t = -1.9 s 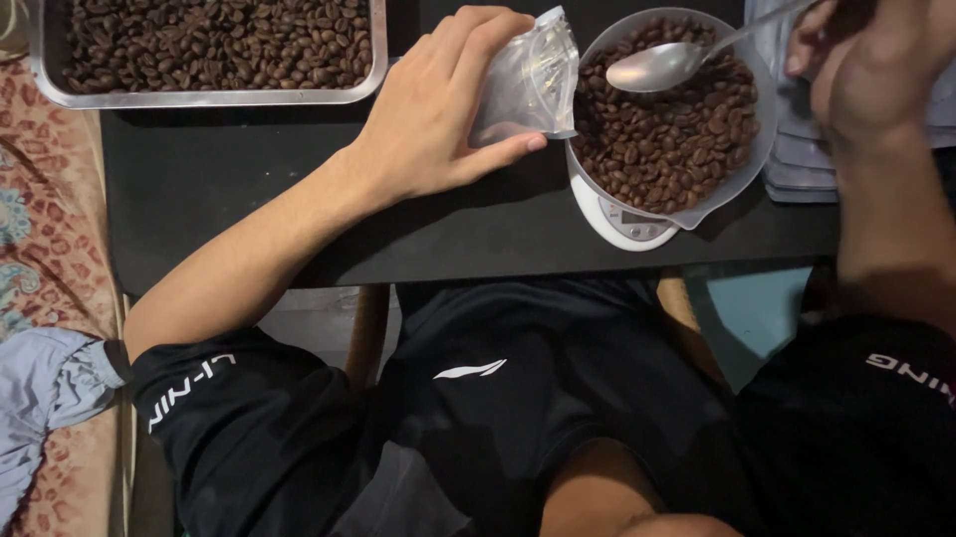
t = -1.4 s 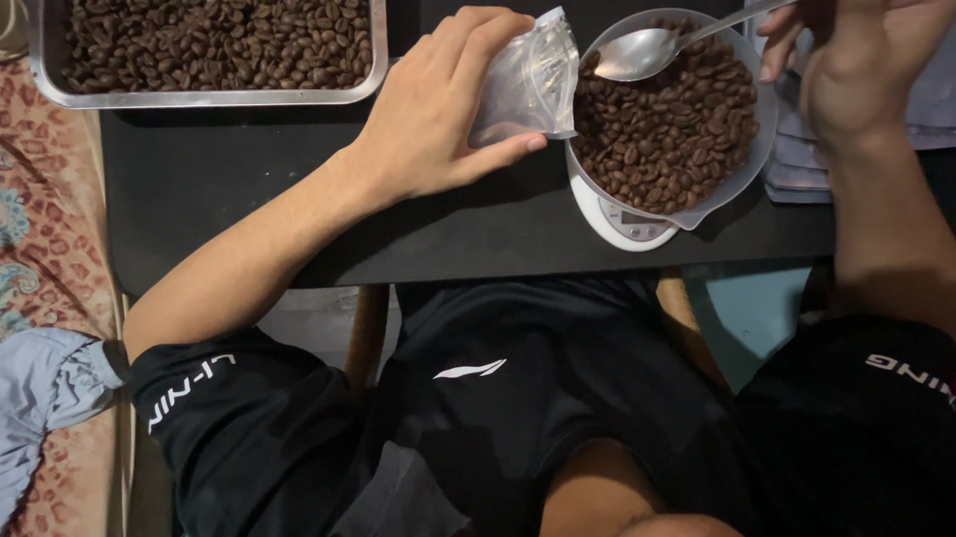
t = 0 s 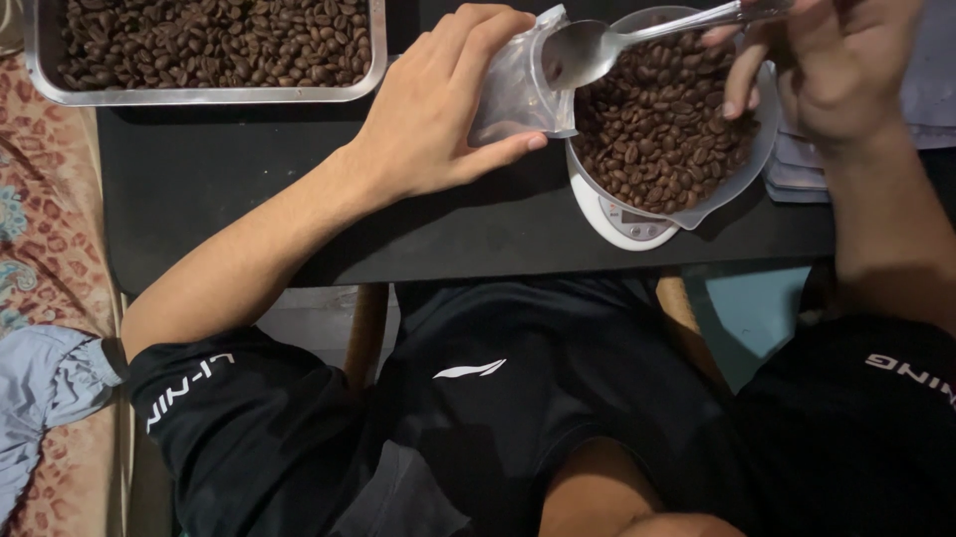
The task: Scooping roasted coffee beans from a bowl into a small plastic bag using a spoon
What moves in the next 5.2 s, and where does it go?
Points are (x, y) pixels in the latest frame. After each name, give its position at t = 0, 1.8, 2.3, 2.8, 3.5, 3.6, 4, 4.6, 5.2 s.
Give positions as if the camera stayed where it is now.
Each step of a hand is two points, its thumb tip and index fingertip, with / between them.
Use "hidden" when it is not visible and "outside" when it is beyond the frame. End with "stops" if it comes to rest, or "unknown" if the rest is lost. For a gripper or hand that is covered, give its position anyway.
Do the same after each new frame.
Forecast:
metal spoon: (624, 39) hidden (690, 48) (711, 39) (693, 28) (693, 28) (699, 28) (622, 41) (708, 54)

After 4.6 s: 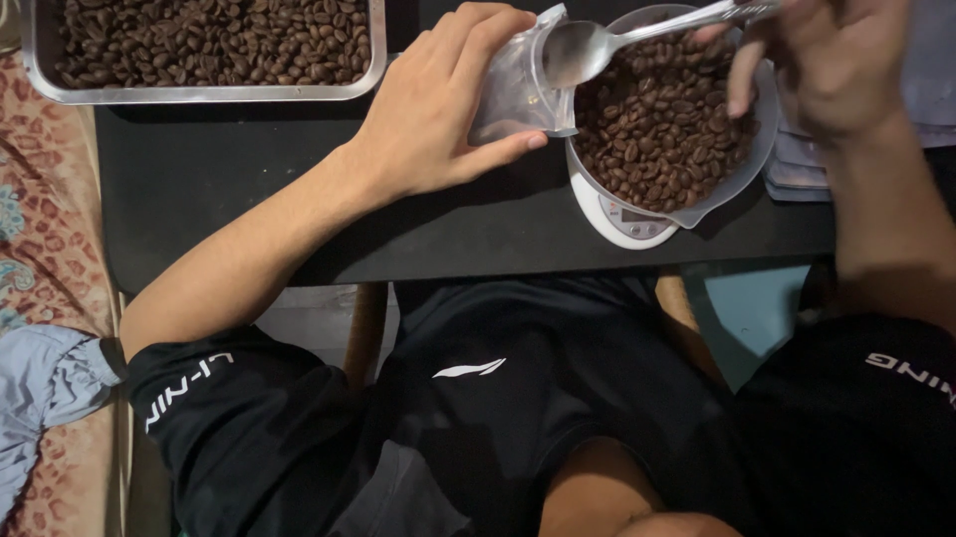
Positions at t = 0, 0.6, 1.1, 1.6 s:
metal spoon: (621, 39) (708, 52) (685, 43) (686, 39)
right hand: outside outside/(807, 9) outside outside

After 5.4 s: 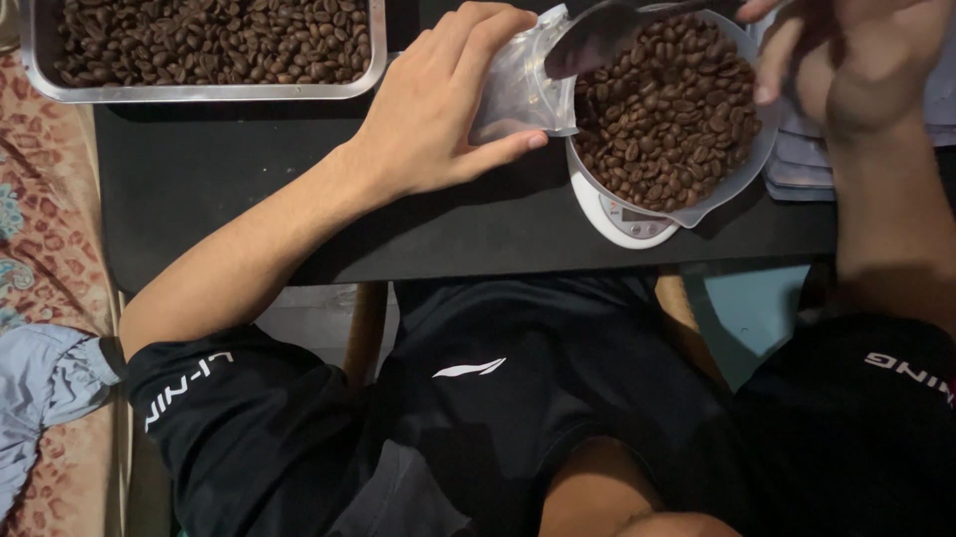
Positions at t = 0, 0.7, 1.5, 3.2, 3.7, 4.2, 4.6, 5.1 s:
metal spoon: (641, 18) (678, 52) (684, 29) hidden (699, 39) (678, 57) (678, 62) (634, 29)

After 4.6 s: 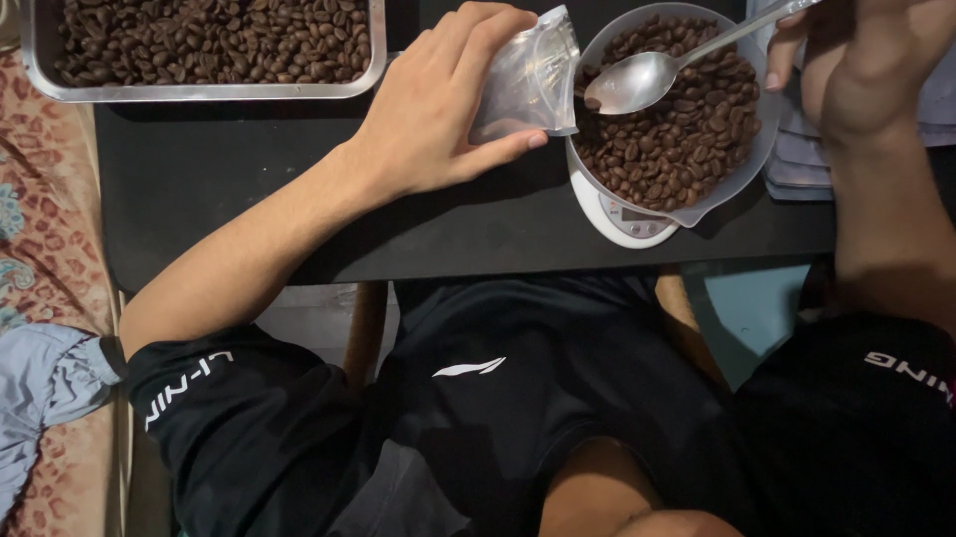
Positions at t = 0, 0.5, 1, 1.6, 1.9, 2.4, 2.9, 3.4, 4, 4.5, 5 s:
metal spoon: (678, 63) (634, 29) (686, 75) (696, 53) (670, 52) (685, 39) (628, 13) (698, 43) (701, 31) (692, 22) (682, 12)
right hand: outside outside outside outside/(822, 5) outside outside outside outside/(826, 21) outside/(817, 11) unknown

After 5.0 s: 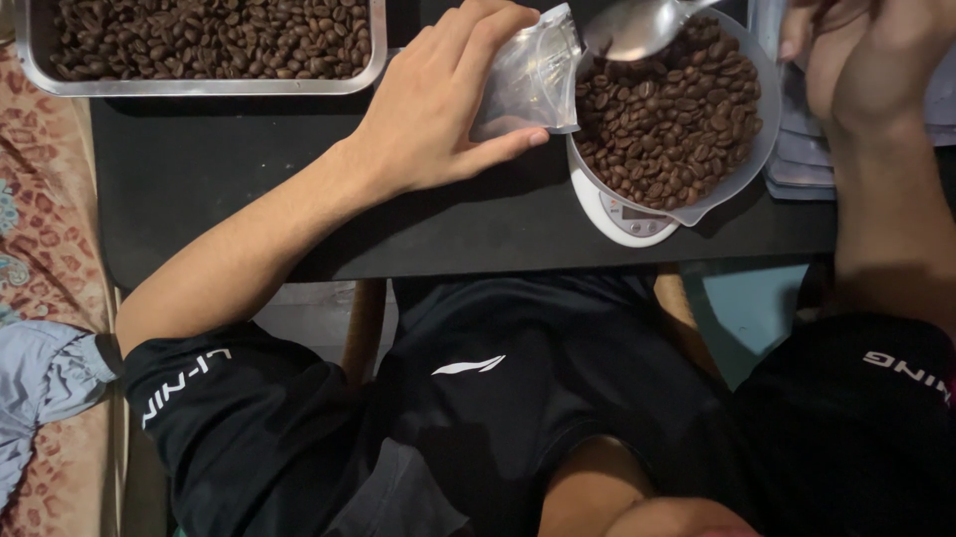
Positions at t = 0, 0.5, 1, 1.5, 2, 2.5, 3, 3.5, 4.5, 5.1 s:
metal spoon: (684, 10) (654, 11) (673, 47) (668, 47) (658, 65) (691, 30) (660, 11) (662, 67) stops

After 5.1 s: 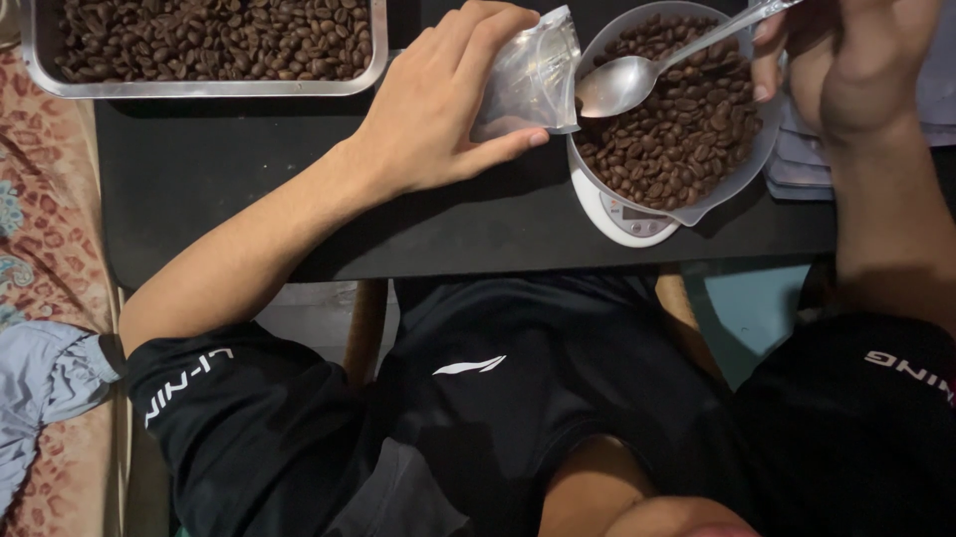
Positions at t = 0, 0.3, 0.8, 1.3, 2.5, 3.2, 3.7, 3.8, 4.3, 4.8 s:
metal spoon: (662, 64) (668, 57) (668, 32) (723, 52) (688, 40) (644, 24) (707, 41) (709, 41) (701, 53) (667, 88)
right hand: outside outside outside outside/(841, 19) outside outside outside/(826, 7) outside/(828, 14) outside/(836, 10) outside/(781, 11)

